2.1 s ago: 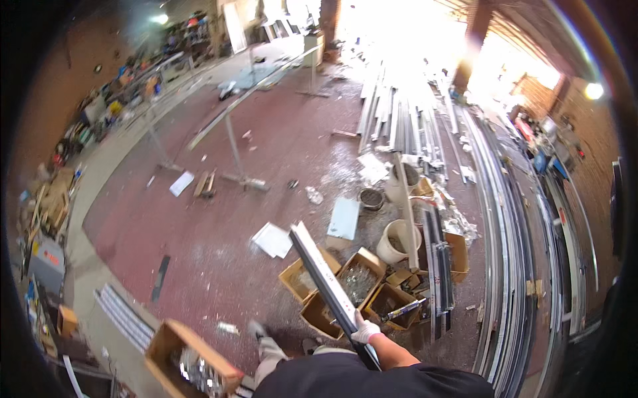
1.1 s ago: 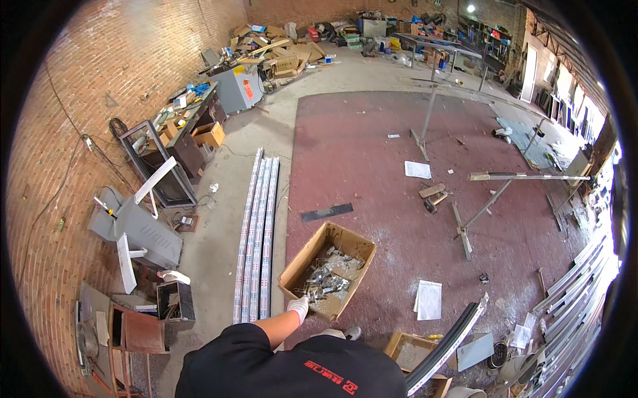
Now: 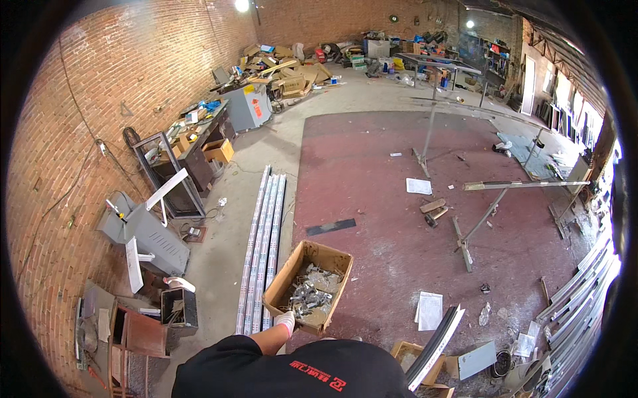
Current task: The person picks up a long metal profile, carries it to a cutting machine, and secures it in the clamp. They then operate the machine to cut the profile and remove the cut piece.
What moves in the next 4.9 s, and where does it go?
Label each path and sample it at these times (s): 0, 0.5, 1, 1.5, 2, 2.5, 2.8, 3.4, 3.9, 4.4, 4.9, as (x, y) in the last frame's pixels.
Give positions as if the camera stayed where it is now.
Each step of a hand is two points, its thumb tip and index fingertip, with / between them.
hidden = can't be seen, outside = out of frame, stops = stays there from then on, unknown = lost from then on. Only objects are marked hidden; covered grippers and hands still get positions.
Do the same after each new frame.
long dark metal profile with white film: (427, 361) (421, 365) (412, 376) (398, 381) (400, 378) (407, 380) (412, 376) (415, 375) (411, 377) (410, 383) (405, 394)
open cardboard box of metal brackets: (309, 287) (311, 290) (319, 294) (358, 303) (378, 304) (366, 307) stops
small metal corner brackets: hidden hidden hidden hidden hidden hidden hidden hidden (359, 307) (363, 307) (333, 292)
left hand: (292, 311)/(289, 317) (290, 316)/(289, 319) (288, 320)/(287, 321) (320, 313)/(317, 315) (347, 316)/(345, 318) (338, 320)/(334, 322) (337, 315)/(326, 314) (357, 312)/(352, 310) (362, 315)/(358, 311) (363, 308)/(361, 304) (335, 298)/(331, 296)
right hand: (384, 367)/(406, 354) (383, 375)/(405, 364) outside (385, 390)/(408, 385) (388, 388)/(405, 382) (390, 394)/(402, 389) (396, 394)/(399, 397) (393, 395)/outside outside outside outside

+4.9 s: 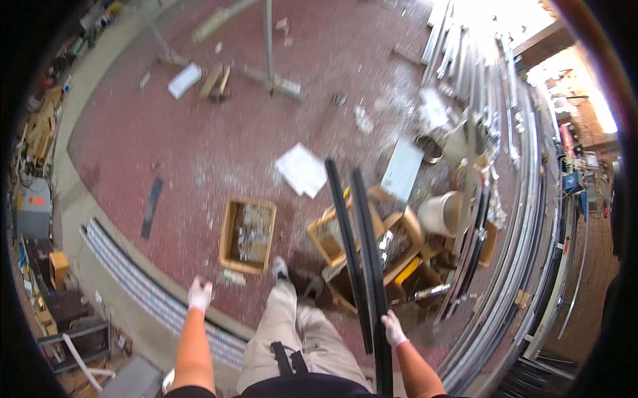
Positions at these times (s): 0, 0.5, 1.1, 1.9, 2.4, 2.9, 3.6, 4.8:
long dark metal profile with white film: (373, 279) (354, 289) (272, 291) (158, 200) (116, 147) (108, 130) (92, 102) (71, 100)
second dark metal profile: (350, 257) (350, 239) (371, 202) (371, 202) hidden hidden hidden hidden
small metal corner brackets: (202, 283) (162, 305) (122, 327) hidden hidden (46, 211) hidden hidden
left hand: (209, 285)/(207, 285) (168, 323)/(175, 326) (122, 327)/(126, 326) (98, 303)/(103, 304) (103, 278)/(107, 278) (47, 209)/(48, 209) (36, 191)/(36, 196) (28, 175)/(29, 177)
right hand: (383, 317)/(381, 311) (368, 322)/(373, 318) (286, 321)/(299, 316) (176, 225)/(185, 214) (127, 155)/(134, 144) (113, 136)/(119, 129) (94, 103)/(99, 98) (71, 97)/(75, 93)

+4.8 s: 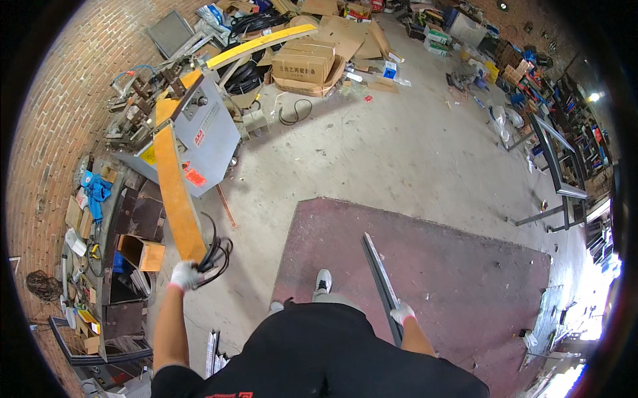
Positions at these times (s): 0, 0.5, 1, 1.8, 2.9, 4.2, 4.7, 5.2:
long dark metal profile with white film: (387, 291) (343, 249) (290, 273) (215, 279) (186, 290) (213, 262) (178, 169) (184, 145)
coil of black cable: (212, 254) (248, 363) (253, 372) (127, 332) (69, 237) stops
left hand: (202, 278)/(198, 274) (239, 381)/(233, 380) (236, 386)/(233, 386) (99, 340)/(94, 338) (54, 220)/(49, 216) (140, 273)/(142, 270) (147, 250)/(148, 249) (141, 233)/(142, 235)
right hand: (391, 312)/(398, 309) (365, 269)/(369, 261) (319, 289)/(323, 277) (234, 294)/(242, 286) (185, 326)/(195, 323) (204, 310)/(209, 290) (179, 223)/(182, 199) (184, 191)/(188, 169)

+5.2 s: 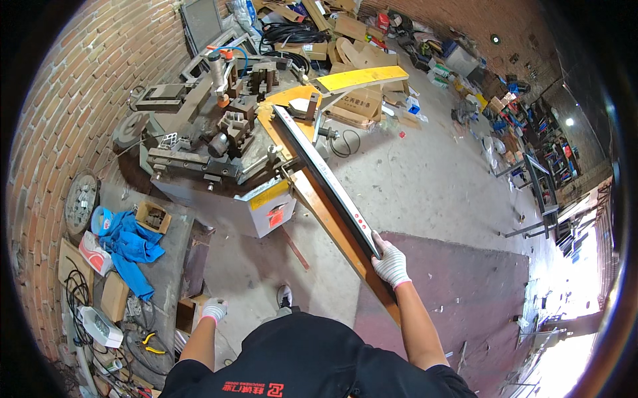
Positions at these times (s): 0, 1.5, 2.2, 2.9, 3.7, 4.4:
long dark metal profile with white film: (336, 195) (406, 272) stops
small metal corner brackets: hidden (441, 383) outside (481, 347) (498, 289) (469, 243)
left hand: (226, 303)/(223, 303) (450, 382)/(450, 371) outside/(453, 397) (493, 360)/(492, 358) (476, 292)/(472, 289) (422, 233)/(416, 232)
right hand: (376, 258)/(375, 233) (436, 389)/(447, 380) outside outside (498, 290)/(497, 293) (467, 243)/(469, 248)

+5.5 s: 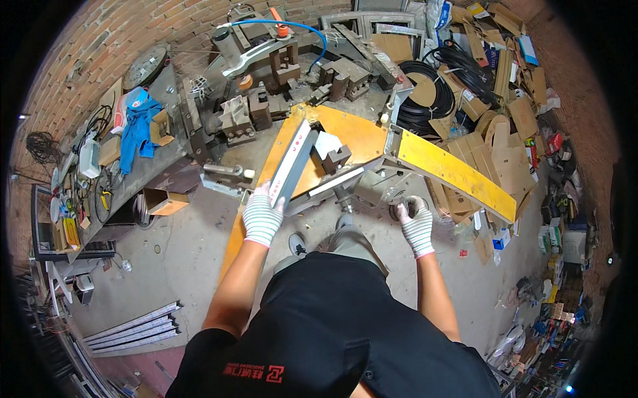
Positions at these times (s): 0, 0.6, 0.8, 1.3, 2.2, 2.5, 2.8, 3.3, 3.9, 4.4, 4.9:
long dark metal profile with white film: (267, 204) (251, 198) (255, 188) (254, 189) (247, 191) (247, 193) (247, 193) (245, 194) (244, 193) (257, 188) (261, 169)
small metal corner brackets: (410, 206) (364, 141) (353, 142) stops
left hand: (279, 200)/(264, 180) (262, 185)/(246, 169) (270, 166)/(252, 152) (272, 159)/(258, 158) (269, 162)/(255, 160) (268, 163)/(254, 161) (269, 162)/(254, 160) (268, 164)/(251, 160) (268, 163)/(252, 160) (279, 158)/(262, 156) (282, 143)/(263, 139)
right hand: (399, 206)/(405, 200) (366, 150)/(366, 140) (355, 150)/(353, 140) (353, 152)/(351, 142) (354, 145)/(351, 141) (354, 148)/(350, 142) (354, 150)/(350, 143) (354, 148)/(350, 142) (356, 144)/(351, 139) (355, 148)/(352, 141) (354, 151)/(351, 141)

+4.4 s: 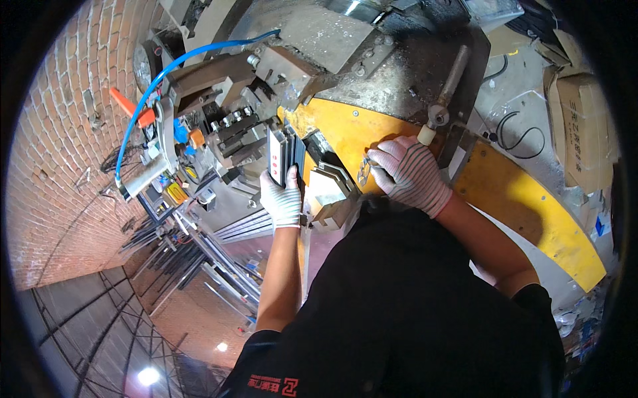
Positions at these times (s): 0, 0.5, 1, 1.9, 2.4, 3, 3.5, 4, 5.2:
long dark metal profile with white film: (282, 199) (276, 188) (279, 224) (299, 243) (295, 241) (295, 215) (293, 213) (271, 232) (281, 196)
left hand: (293, 168)/(274, 171) (292, 148)/(270, 147) (294, 206)/(267, 201) (302, 247)/(289, 246) (299, 247)/(287, 247) (301, 240)/(279, 238) (297, 235)/(280, 235) (285, 189)/(255, 185) (296, 156)/(277, 157)
right hand: (378, 170)/(375, 154) (383, 163)/(378, 146) (392, 147)/(383, 130) (404, 109)/(395, 92) (399, 118)/(392, 105) (396, 132)/(390, 115) (393, 147)/(381, 129) (361, 161)/(340, 142) outside

